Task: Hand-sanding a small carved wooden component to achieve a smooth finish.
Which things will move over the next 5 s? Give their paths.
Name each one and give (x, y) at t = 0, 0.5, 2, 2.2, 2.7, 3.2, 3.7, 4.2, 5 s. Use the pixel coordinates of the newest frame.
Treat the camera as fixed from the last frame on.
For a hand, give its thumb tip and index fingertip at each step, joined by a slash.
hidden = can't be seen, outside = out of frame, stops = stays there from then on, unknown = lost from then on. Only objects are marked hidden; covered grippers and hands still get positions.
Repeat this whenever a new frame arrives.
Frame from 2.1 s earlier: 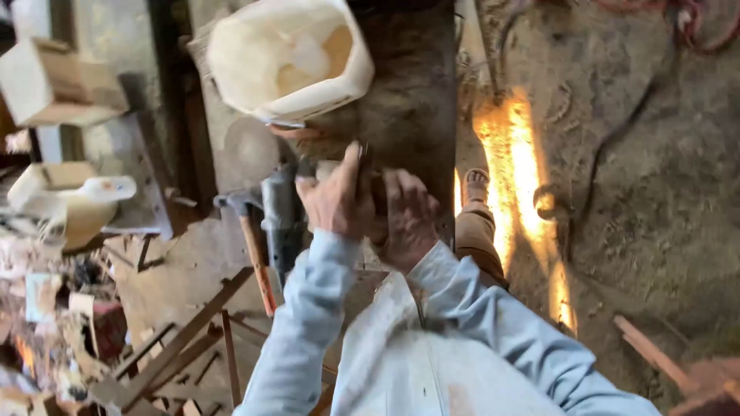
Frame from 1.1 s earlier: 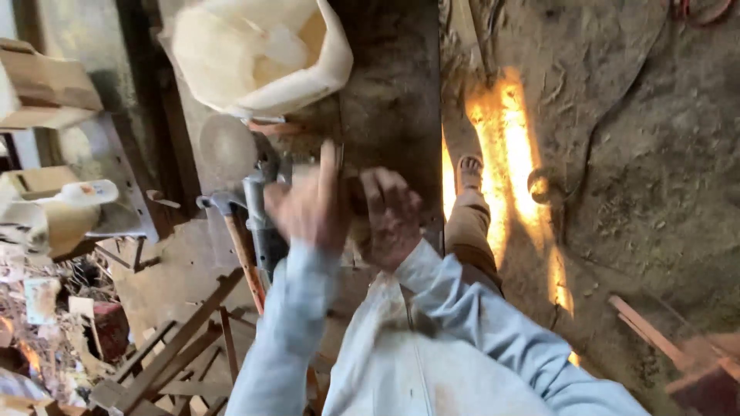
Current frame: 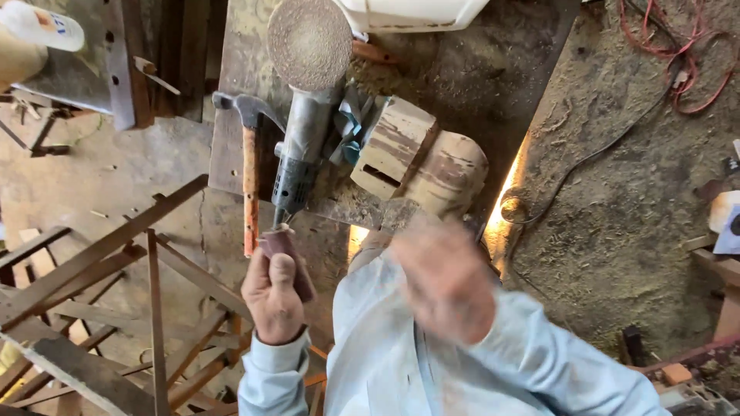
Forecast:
carved wooden block with slot: (421, 162) (421, 162) (447, 168) (433, 173) (435, 163) (474, 169) (431, 164) (413, 168) (407, 162)
maroon sandpaper roll: (287, 260) (358, 241) (443, 184) (433, 173) (443, 201) (440, 179) (406, 142) (317, 267) (327, 262)
left hand: (281, 257)/(288, 239) (362, 244)/(346, 217) (448, 163)/(442, 131) (436, 147)/(435, 115) (444, 185)/(444, 150) (441, 163)/(444, 131) (398, 130)/(411, 84) (321, 271)/(304, 249) (339, 264)/(313, 242)
right hand: (399, 275)/(391, 246) (431, 233)/(485, 146) (429, 176)/(479, 126) (429, 205)/(474, 142) (444, 186)/(483, 139) (464, 184)/(510, 139) (426, 208)/(484, 148) (379, 303)/(365, 268) (420, 194)/(438, 145)

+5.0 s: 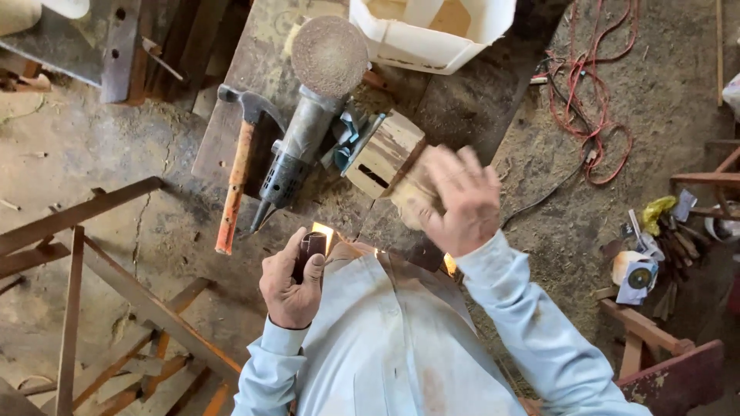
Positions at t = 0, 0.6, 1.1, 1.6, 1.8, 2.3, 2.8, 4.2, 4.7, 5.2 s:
carved wooden block with slot: (399, 165) (400, 164) (395, 187) (385, 182) (382, 183) (390, 189) (385, 188) (388, 189) (392, 196) (386, 190)
maroon sandpaper roll: (310, 254) (319, 253) (351, 263) (396, 247) (397, 234) (403, 262) (380, 227) (408, 266) (339, 267) (399, 268)
left hand: (321, 257)/(299, 233) (331, 254)/(311, 230) (363, 265)/(352, 243) (399, 232)/(380, 217) (389, 226)/(381, 202) (410, 250)/(392, 237) (384, 215)/(366, 191) (407, 237)/(395, 222) (316, 254)/(328, 259) (410, 251)/(396, 236)
right hand: (405, 195)/(425, 155) (415, 175)/(442, 149) (404, 161)/(426, 110) (365, 154)/(378, 144) (360, 156)/(378, 149) (359, 152)/(380, 148) (359, 154)/(373, 146) (361, 153)/(377, 148) stops

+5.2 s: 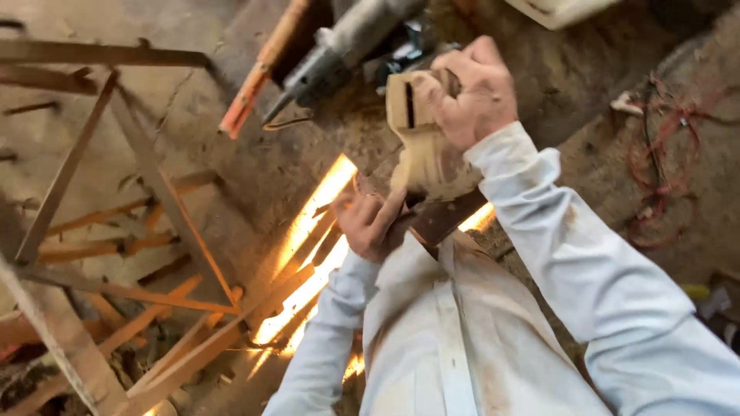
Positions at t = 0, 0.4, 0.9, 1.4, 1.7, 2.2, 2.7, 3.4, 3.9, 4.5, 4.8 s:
carved wooden block with slot: (424, 133) (428, 128) (431, 124) (425, 116) (429, 116) (433, 131) (442, 118) (452, 140) (459, 156) stops
maroon sandpaper roll: (400, 222) (413, 210) (409, 190) (398, 142) (402, 138) (410, 207) (261, 204) (367, 115) (518, 57) stops
left hand: (420, 210)/(412, 188) (424, 198)/(419, 177) (422, 182)/(415, 153) (414, 152)/(417, 121) (419, 144)/(418, 110) (426, 194)/(424, 161) (261, 198)/(246, 175) (372, 107)/(364, 75) (440, 6)/outside (397, 78)/(392, 64) (381, 79)/(380, 78)
right hand: (422, 73)/(440, 79) (420, 75)/(441, 80) (432, 67)/(437, 71) (441, 61)/(440, 73) (443, 61)/(445, 79) (456, 60)/(443, 76) (414, 167)/(441, 131) (439, 200)/(463, 156) (447, 218)/(494, 199) (442, 217)/(517, 170) (442, 218)/(521, 169)

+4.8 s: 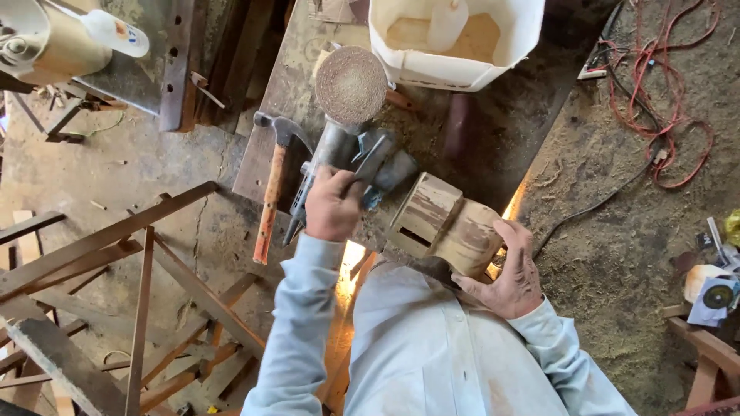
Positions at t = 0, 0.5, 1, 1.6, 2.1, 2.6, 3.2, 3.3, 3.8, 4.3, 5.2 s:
carved wooden block with slot: (446, 226) (443, 230) (447, 231) (450, 234) (470, 242) (455, 229) (450, 222) stops
folded blue-grey sandpaper: (394, 172) (394, 172) (397, 172) (385, 205) (549, 270) (505, 236) (468, 254) (464, 246) (459, 236) stops
folded dark grey sandpaper: (370, 164) (351, 184) (358, 171) (367, 156) stops
left hand: (361, 184)/(360, 185) (345, 206)/(346, 184) (394, 179)/(387, 179) (382, 189)/(387, 188) (474, 309)/(485, 275) (435, 194)/(441, 191) (436, 193)/(437, 192) (436, 192)/(437, 193) (440, 195)/(440, 196) stops
right hand: (454, 276)/(498, 217) (452, 275)/(498, 219) (452, 275)/(501, 223) (460, 272)/(489, 241) (534, 258)/(518, 255) (493, 233)/(495, 238) (462, 233)/(470, 250) (458, 229)/(468, 243) (455, 221)/(465, 235) stops

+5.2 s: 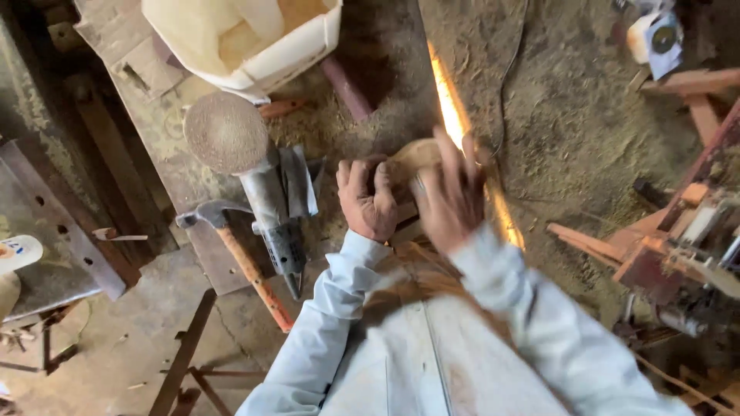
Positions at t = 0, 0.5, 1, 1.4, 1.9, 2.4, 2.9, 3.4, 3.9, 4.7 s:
carved wooden block with slot: (405, 179) (404, 174) (404, 188) (406, 183) (419, 167) (409, 175) (419, 170) (429, 160) (427, 163) (435, 163)
folded blue-grey sandpaper: (419, 187) (424, 185) (403, 144) (408, 135) (442, 183) (420, 134) (446, 142) (445, 171) (435, 162) (451, 198)
left hand: (383, 165)/(385, 168) (386, 162)/(386, 160) (388, 163)/(388, 159) (387, 161)/(382, 160) (392, 160)/(385, 161) (393, 161)/(386, 162) (396, 158)/(389, 157) (404, 155)/(402, 150) (406, 154)/(404, 151) (406, 152)/(404, 145)
right hand: (409, 173)/(427, 176) (415, 172)/(434, 175) (401, 138)/(422, 140) (406, 133)/(425, 131) (428, 166)/(445, 165) (416, 137)/(437, 139) (436, 136)/(451, 138) (436, 164)/(454, 166) (430, 150)/(450, 156) (444, 180)/(462, 184)

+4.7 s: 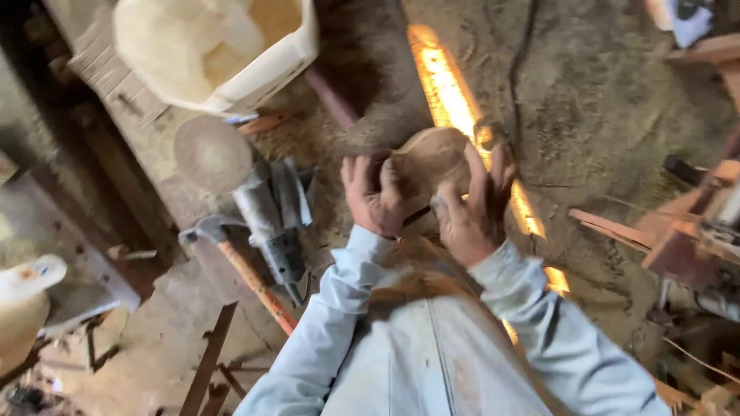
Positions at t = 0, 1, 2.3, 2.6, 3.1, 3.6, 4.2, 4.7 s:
carved wooden block with slot: (416, 171) (421, 174) (384, 176) (392, 181) (400, 180) (391, 178) (409, 180) (416, 179)
folded blue-grey sandpaper: (438, 205) (439, 196) (402, 185) (416, 206) (430, 216) (410, 177) (437, 141) (455, 151)
left hand: (389, 160)/(386, 154) (392, 157)/(389, 156) (372, 157)/(350, 130) (367, 156)/(345, 130) (367, 158)/(344, 131) (368, 156)/(345, 129) (371, 157)/(350, 132) (388, 156)/(358, 134)
right hand: (431, 186)/(448, 190) (433, 179)/(450, 179) (402, 186)/(414, 178) (406, 201)/(423, 191) (415, 215)/(426, 206) (407, 176)/(408, 161) (435, 150)/(433, 151) (440, 149)/(447, 152)

